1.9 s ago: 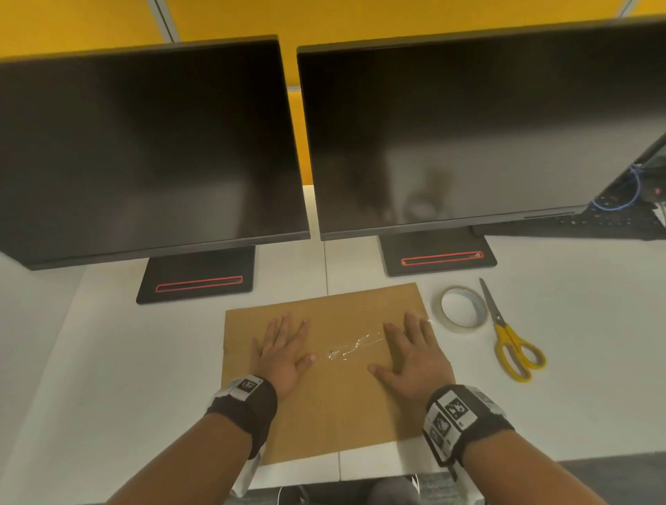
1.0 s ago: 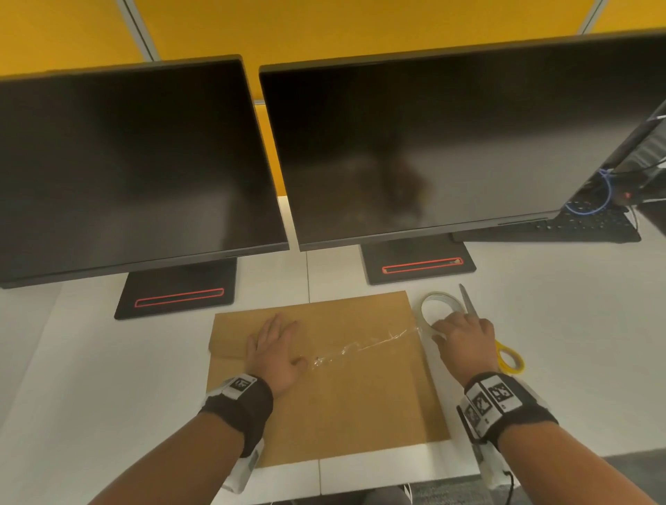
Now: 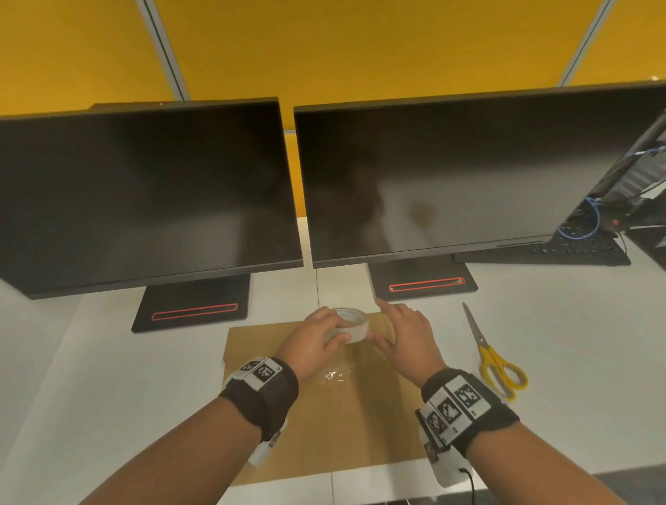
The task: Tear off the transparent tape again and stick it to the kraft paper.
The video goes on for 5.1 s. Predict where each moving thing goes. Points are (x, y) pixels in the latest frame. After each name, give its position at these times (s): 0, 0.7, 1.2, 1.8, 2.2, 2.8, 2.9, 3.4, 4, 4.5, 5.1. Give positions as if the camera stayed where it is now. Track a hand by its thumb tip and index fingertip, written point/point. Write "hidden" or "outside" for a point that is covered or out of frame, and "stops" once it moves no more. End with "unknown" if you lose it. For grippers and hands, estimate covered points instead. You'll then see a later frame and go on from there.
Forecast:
roll of transparent tape: (349, 324) (332, 329) (301, 327) (283, 339) (272, 338) (258, 342) (255, 349) (242, 349) (225, 346) (221, 351) (206, 353)
left hand: (347, 331)/(350, 323) (337, 323)/(329, 330) (316, 319)/(303, 324) (303, 326)/(282, 339) (285, 308)/(264, 330) (281, 330)/(249, 342) (274, 320)/(243, 339) (270, 342)/(236, 348) (250, 339)/(229, 338) (248, 351)/(221, 351) (246, 357)/(226, 352)
right hand: (368, 329)/(374, 299) (356, 325)/(359, 329) (340, 323)/(342, 328) (353, 327)/(355, 334) (353, 330)/(354, 335) (349, 344)/(349, 350) (353, 347)/(352, 352) (353, 356)/(353, 362) (349, 360)/(351, 366) (342, 373)/(340, 377) (334, 378)/(333, 388)

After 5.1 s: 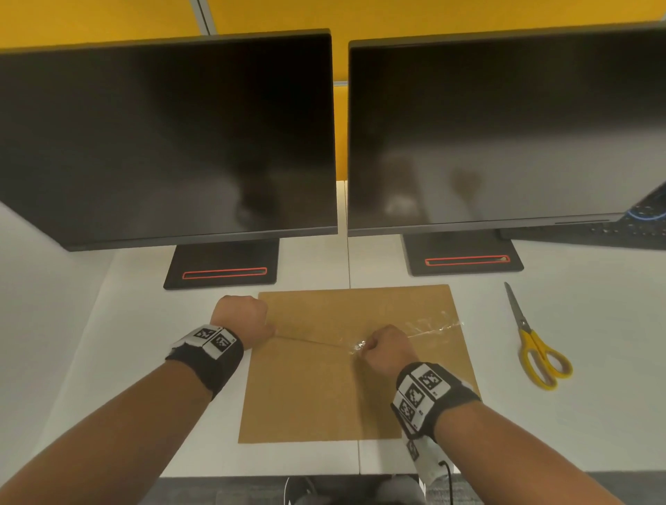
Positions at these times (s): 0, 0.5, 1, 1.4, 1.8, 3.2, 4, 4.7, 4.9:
roll of transparent tape: (237, 316) (225, 317) (225, 321) (224, 322) (225, 321) hidden (217, 331) (224, 330) (225, 330)
left hand: (276, 322)/(255, 316) (271, 318)/(264, 317) (272, 319)/(265, 318) (271, 320)/(264, 319) (272, 320)/(264, 320) (249, 319)/(238, 327) (242, 334)/(242, 326) (246, 359)/(239, 342) (239, 354)/(237, 348)
right hand: (364, 350)/(363, 360) (368, 351)/(369, 350) (363, 351)/(346, 342) (368, 352)/(350, 346) (362, 355)/(352, 348) (339, 370)/(300, 340) (334, 376)/(290, 341) (309, 358)/(288, 338) (291, 362)/(267, 339)

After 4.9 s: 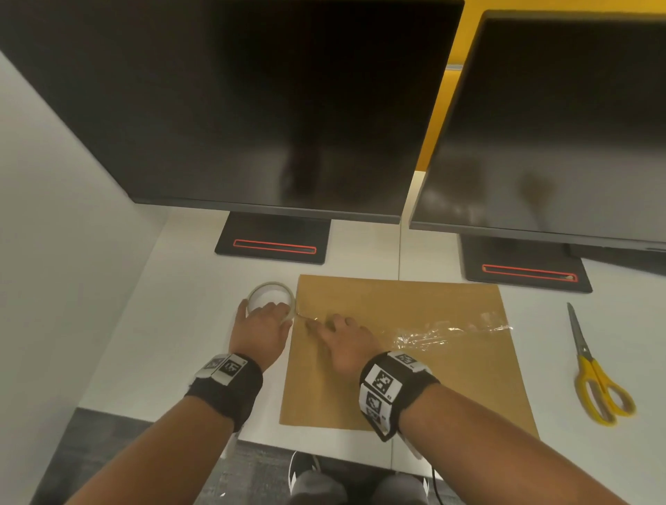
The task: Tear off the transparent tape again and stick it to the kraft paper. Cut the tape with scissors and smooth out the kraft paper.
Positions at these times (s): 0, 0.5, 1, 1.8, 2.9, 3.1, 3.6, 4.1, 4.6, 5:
yellow-handled scissors: (590, 368) (590, 368) (590, 368) (590, 368) (579, 352) (567, 343) (398, 331) (355, 329) (348, 326) (350, 326)
left hand: (281, 328)/(280, 322) (280, 327)/(273, 329) (285, 331)/(277, 327) (368, 342)/(372, 321) (442, 343)/(442, 314) (447, 331)/(438, 305) (377, 301)/(382, 314) (335, 304)/(336, 312) (281, 315)/(276, 313) (286, 292)/(269, 295)
right hand: (334, 346)/(311, 319) (325, 353)/(300, 314) (312, 343)/(297, 310) (423, 335)/(415, 316) (578, 374)/(577, 349) (564, 360)/(560, 338) (406, 348)/(391, 330) (360, 345)/(348, 313) (352, 340)/(345, 306) (350, 338)/(346, 305)

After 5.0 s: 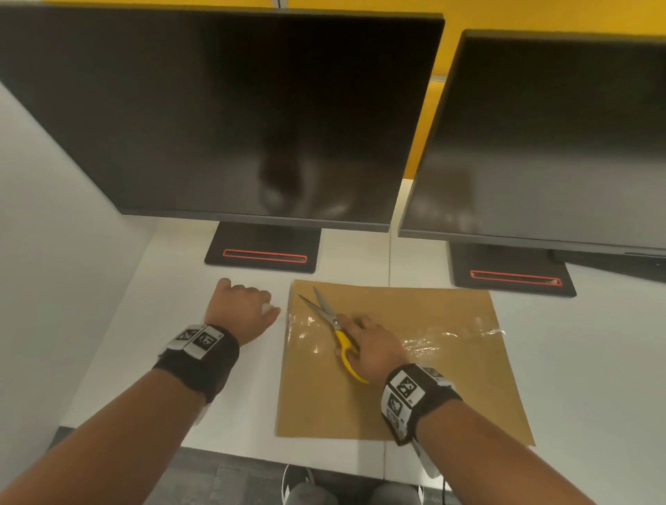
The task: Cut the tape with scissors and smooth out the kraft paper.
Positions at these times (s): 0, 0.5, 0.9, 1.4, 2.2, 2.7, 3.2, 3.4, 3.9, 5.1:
roll of transparent tape: (265, 309) (271, 310) (274, 312) hidden hidden (297, 278) (357, 259) (364, 257) stops
yellow-handled scissors: (341, 334) (333, 347) (324, 340) (318, 341) (314, 339) (363, 313) (409, 261) (413, 262) stops
left hand: (277, 301)/(260, 305) (276, 311)/(262, 316) (279, 307)/(264, 316) (273, 317)/(264, 319) (276, 309)/(266, 317) (298, 282)/(295, 280) (354, 277)/(361, 270) (358, 274)/(366, 266) (375, 323)/(367, 294) (335, 335)/(330, 300)
right hand: (341, 347)/(338, 314) (348, 360)/(326, 329) (339, 340)/(317, 322) (343, 348)/(315, 326) (339, 349)/(313, 324) (364, 332)/(361, 297) (427, 278)/(411, 264) (431, 276)/(417, 261) (377, 331)/(377, 315) (402, 348)/(404, 311)

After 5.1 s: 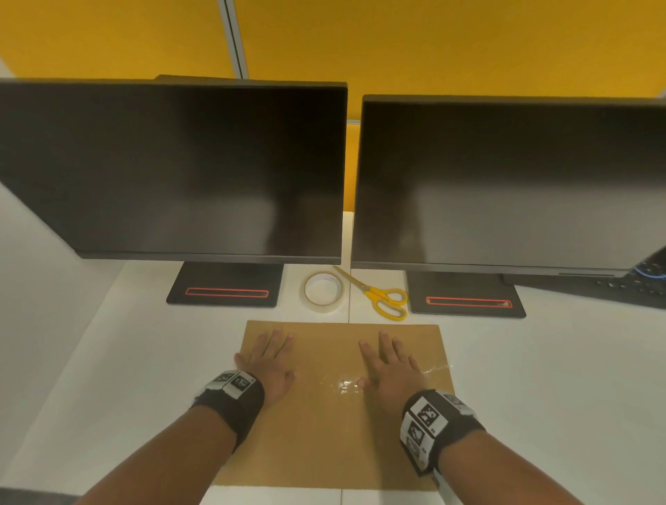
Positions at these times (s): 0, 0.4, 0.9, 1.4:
left hand: (294, 369)/(291, 333) (325, 378)/(292, 335) (325, 378)/(292, 334) (340, 381)/(309, 335)
right hand: (361, 378)/(363, 340) (399, 366)/(410, 332) (439, 365)/(432, 340) (423, 373)/(413, 356)

